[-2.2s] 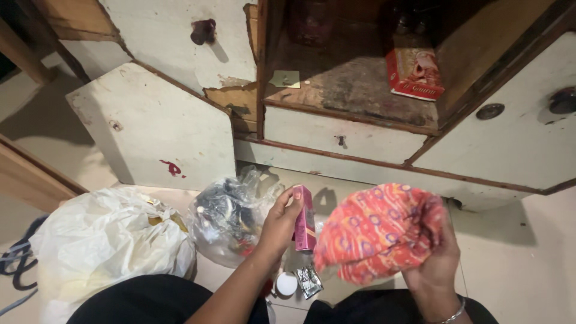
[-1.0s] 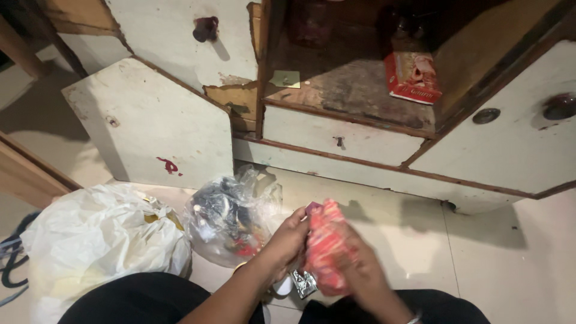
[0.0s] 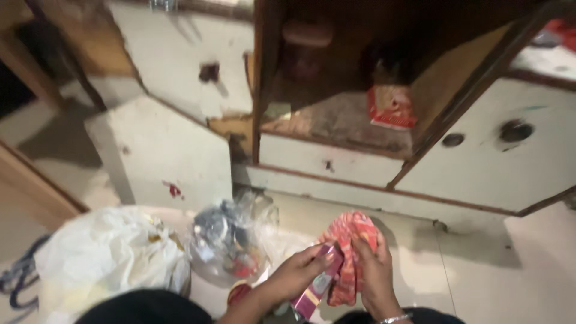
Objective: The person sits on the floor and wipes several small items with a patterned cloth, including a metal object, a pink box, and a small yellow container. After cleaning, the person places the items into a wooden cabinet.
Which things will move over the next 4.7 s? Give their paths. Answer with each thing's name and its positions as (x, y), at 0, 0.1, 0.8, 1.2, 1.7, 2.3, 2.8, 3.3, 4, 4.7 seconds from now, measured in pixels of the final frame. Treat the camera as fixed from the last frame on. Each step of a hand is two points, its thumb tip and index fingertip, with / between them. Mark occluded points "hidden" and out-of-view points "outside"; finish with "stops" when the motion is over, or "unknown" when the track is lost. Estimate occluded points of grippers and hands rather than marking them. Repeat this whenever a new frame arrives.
red patterned cloth: (349, 252) (352, 254) (321, 208) (366, 195) (402, 202) (400, 206) (381, 204) (407, 315) (326, 292) (331, 275)
pink box: (318, 282) (308, 269) (333, 142) (345, 97) (385, 108) (389, 108) (400, 93) stops
small yellow container with white lid: (279, 303) (279, 303) (279, 303) (279, 303) (279, 303) (279, 303) (279, 303) (292, 291) (316, 271) (323, 267)
left hand: (325, 257)/(330, 246) (314, 246)/(319, 236) (341, 152)/(331, 142) (354, 120)/(342, 97) (397, 114)/(385, 102) (392, 109)/(389, 93) (290, 231)/(287, 218) (282, 314)/(289, 303) (316, 250)/(308, 268) (319, 246)/(317, 251)
right hand: (360, 240)/(362, 227) (368, 236)/(367, 224) (324, 181)/(319, 183) (358, 178)/(364, 162) (355, 165)/(369, 144) (353, 166)/(370, 147) (393, 190)/(395, 173) (443, 277)/(413, 261) (324, 271)/(325, 254) (365, 247)/(345, 242)

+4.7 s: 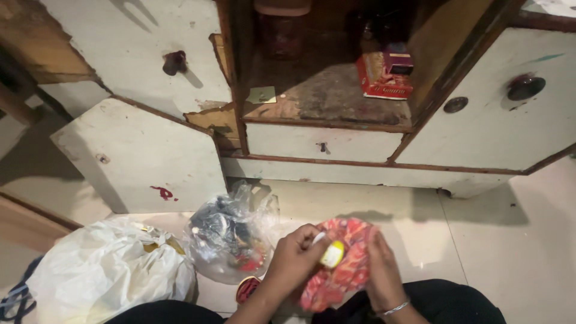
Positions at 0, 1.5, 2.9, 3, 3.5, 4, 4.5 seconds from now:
red patterned cloth: (342, 263) (329, 276) (337, 268) (350, 247) (339, 274) (326, 277) (332, 285)
small yellow container with white lid: (332, 255) (313, 251) (314, 233) (310, 234) (324, 254) (321, 255) (319, 255)
left hand: (326, 236)/(325, 240) (308, 228)/(316, 257) (324, 241)/(316, 232) (321, 237)/(315, 231) (314, 227)/(323, 243) (314, 233)/(312, 229) (314, 235)/(316, 224)
right hand: (376, 230)/(353, 226) (328, 253)/(329, 233) (358, 233)/(348, 227) (373, 228)/(356, 223) (345, 241)/(342, 228) (325, 246)/(323, 234) (338, 247)/(329, 237)

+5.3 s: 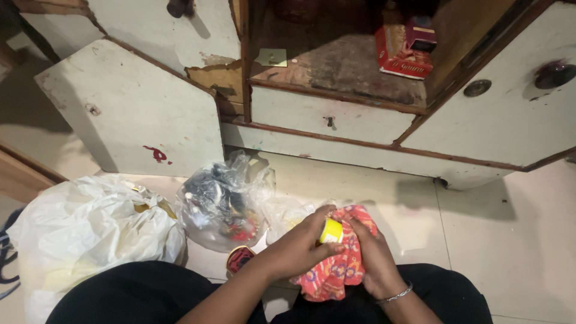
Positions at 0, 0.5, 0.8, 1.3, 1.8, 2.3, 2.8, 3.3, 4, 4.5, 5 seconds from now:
red patterned cloth: (340, 259) (340, 246) (348, 254) (345, 253) (348, 251) (347, 248) (346, 245) (348, 244) (350, 241) stops
left hand: (340, 248)/(333, 205) (317, 254)/(327, 220) (329, 258)/(334, 221) (338, 239)/(345, 207) (336, 238)/(339, 219) (326, 240)/(337, 217) (329, 233)/(337, 212) (332, 234)/(340, 212) (328, 234)/(341, 213) (327, 224)/(336, 212) (324, 223)/(332, 213)
right hand: (352, 218)/(339, 217) (330, 230)/(334, 209) (346, 217)/(339, 212) (352, 213)/(333, 212) (352, 216)/(342, 213) (347, 221)/(346, 209) (352, 219)/(347, 207) (353, 219)/(349, 206) (349, 224)/(355, 206) (345, 230)/(356, 209) (344, 229)/(358, 208)

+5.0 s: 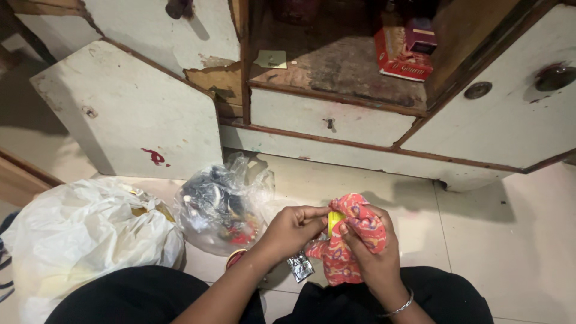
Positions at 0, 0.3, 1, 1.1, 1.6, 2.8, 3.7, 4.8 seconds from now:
red patterned cloth: (348, 239) (350, 239) (350, 239) (350, 239) (348, 239) (345, 259) (345, 258) (339, 244)
small yellow container with white lid: (334, 222) (335, 222) (331, 224) (331, 224) (329, 222) (330, 237) (332, 237) (324, 219)
left hand: (325, 224)/(332, 214) (324, 224)/(324, 226) (322, 228)/(322, 228) (321, 230)/(322, 230) (320, 220)/(321, 218) (333, 259)/(333, 221) (331, 255)/(332, 227) (328, 226)/(330, 217)
right hand: (345, 230)/(359, 209) (346, 235)/(360, 209) (341, 237)/(356, 213) (340, 238)/(355, 214) (338, 237)/(351, 212) (348, 220)/(342, 215) (350, 219)/(338, 218) (339, 229)/(343, 212)

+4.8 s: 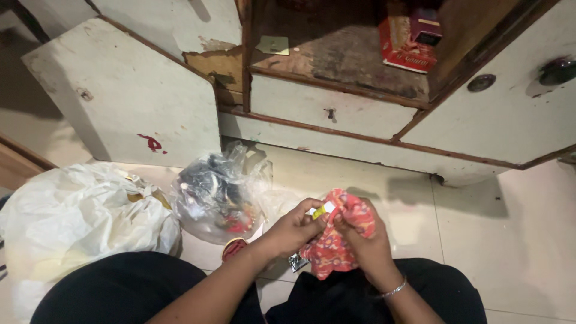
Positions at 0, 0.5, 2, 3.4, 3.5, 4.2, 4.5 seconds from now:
red patterned cloth: (337, 236) (341, 242) (334, 239) (330, 250) (333, 249) (331, 247) (329, 232)
small yellow container with white lid: (322, 212) (325, 227) (321, 218) (323, 221) (323, 219) (317, 233) (318, 225)
left hand: (326, 218)/(328, 210) (331, 240)/(335, 210) (321, 237)/(328, 210) (320, 205)/(331, 219) (319, 204)/(329, 216) (324, 214)/(330, 226) (317, 221)/(326, 217)
right hand: (337, 221)/(341, 204) (341, 213)/(337, 200) (340, 218)/(340, 203) (338, 227)/(338, 212) (341, 222)/(340, 212) (337, 218)/(340, 201) (323, 233)/(342, 193)

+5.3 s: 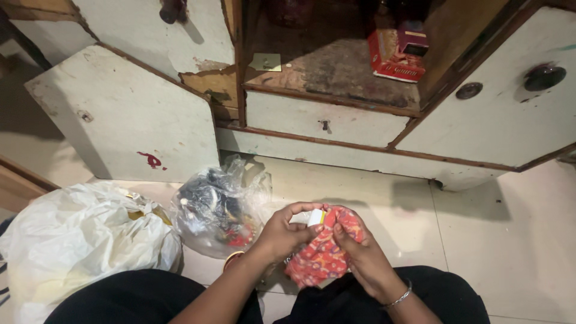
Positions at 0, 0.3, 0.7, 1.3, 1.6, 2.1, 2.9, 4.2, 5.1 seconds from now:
red patterned cloth: (326, 249) (328, 261) (338, 260) (330, 254) (336, 267) (340, 268) (329, 245) (324, 245) (337, 248)
small yellow container with white lid: (317, 218) (322, 219) (308, 209) (320, 227) (327, 235) (332, 235) (318, 231) (315, 213) (325, 224)
left hand: (320, 229)/(319, 209) (324, 234)/(325, 208) (312, 220)/(306, 199) (323, 233)/(326, 222) (332, 251)/(334, 224) (329, 251)/(338, 221) (314, 212)/(319, 228) (306, 210)/(315, 203) (313, 213)/(326, 214)
right hand: (338, 229)/(333, 214) (340, 229)/(332, 218) (348, 226)/(342, 216) (338, 224)/(337, 214) (349, 219)/(332, 220) (349, 222)/(334, 221) (324, 237)/(330, 212) (329, 239)/(331, 217) (347, 223)/(345, 213)

